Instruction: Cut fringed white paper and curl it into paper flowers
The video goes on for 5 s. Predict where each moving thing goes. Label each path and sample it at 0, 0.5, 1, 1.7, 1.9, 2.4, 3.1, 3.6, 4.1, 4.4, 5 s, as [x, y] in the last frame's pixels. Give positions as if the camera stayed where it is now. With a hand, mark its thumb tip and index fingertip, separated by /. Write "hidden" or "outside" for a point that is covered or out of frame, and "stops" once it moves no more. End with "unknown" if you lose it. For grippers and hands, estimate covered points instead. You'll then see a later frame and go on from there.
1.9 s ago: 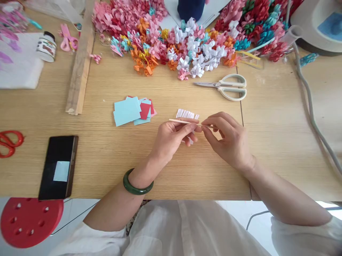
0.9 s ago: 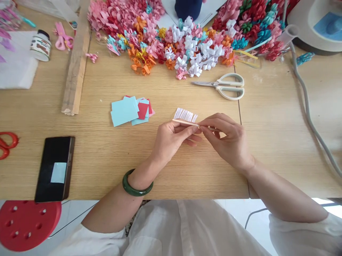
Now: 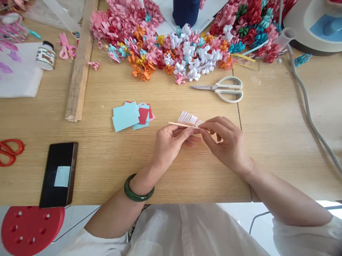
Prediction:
thin wooden skewer: [205, 129] [206, 129] [205, 131] [209, 132] [208, 131] [205, 129] [206, 128] [209, 130] [209, 132] [208, 132] [213, 126]
left hand: [197, 126]/[196, 127] [197, 126]/[197, 126] [197, 128]/[194, 125] [198, 131]/[200, 130] [199, 130]/[200, 132] [195, 127]/[196, 129] [196, 126]/[196, 127] [198, 129]/[197, 125] [199, 131]/[195, 123] [199, 132]/[197, 126] [190, 127]/[190, 111]

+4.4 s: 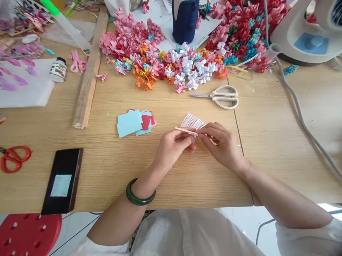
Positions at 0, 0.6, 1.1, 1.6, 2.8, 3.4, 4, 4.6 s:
fringed white paper: [192, 124] [194, 125] [189, 129] [191, 129] [189, 129] [188, 128] [185, 127] [186, 125]
left hand: [198, 137]/[196, 131] [190, 133]/[189, 117] [199, 136]/[200, 138] [201, 137]/[200, 139] [198, 134]/[197, 142] [198, 134]/[197, 138] [196, 133]/[196, 135] [196, 131]/[198, 131]

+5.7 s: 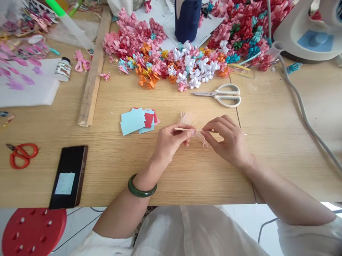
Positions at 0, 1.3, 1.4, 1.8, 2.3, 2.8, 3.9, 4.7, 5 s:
fringed white paper: [187, 121] [188, 129] [190, 129] [192, 125] [196, 134] [196, 135] [193, 135] stops
thin wooden skewer: [209, 132] [217, 123] [214, 125] [220, 120] [224, 127] [215, 129] stops
left hand: [196, 130]/[195, 130] [193, 127]/[190, 130] [193, 127]/[191, 130] [198, 137]/[197, 138] [200, 140]/[200, 145] [198, 136]/[198, 142] [192, 132]/[193, 138] [192, 134]/[194, 137] [194, 136]/[196, 139]
right hand: [203, 132]/[205, 134] [208, 124]/[204, 122] [204, 128]/[200, 123] [213, 120]/[207, 118] [212, 126]/[211, 127] [209, 130]/[208, 131] [208, 130]/[205, 129] stops

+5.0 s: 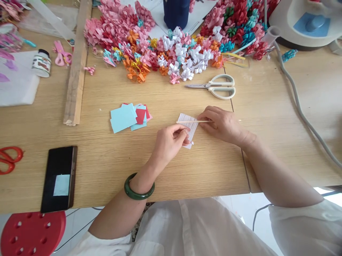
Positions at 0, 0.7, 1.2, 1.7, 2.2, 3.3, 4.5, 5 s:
fringed white paper: [188, 127] [188, 127] [187, 128] [187, 127] [188, 126] [181, 118] stops
thin wooden skewer: [208, 122] [207, 122] [205, 123] [205, 124] [210, 128] [210, 129] [203, 124] [205, 124]
left hand: [188, 130]/[191, 133] [189, 130]/[192, 130] [195, 133]/[194, 139] [196, 131]/[193, 136] [196, 131]/[189, 144] [196, 129]/[197, 125] [194, 125]/[196, 125] [193, 124]/[197, 128]
right hand: [202, 122]/[200, 123] [202, 121]/[201, 125] [201, 124]/[199, 125] [201, 123]/[197, 123] [195, 128]/[194, 133] [196, 129]/[202, 138] [199, 125]/[196, 126] [200, 125]/[194, 126]

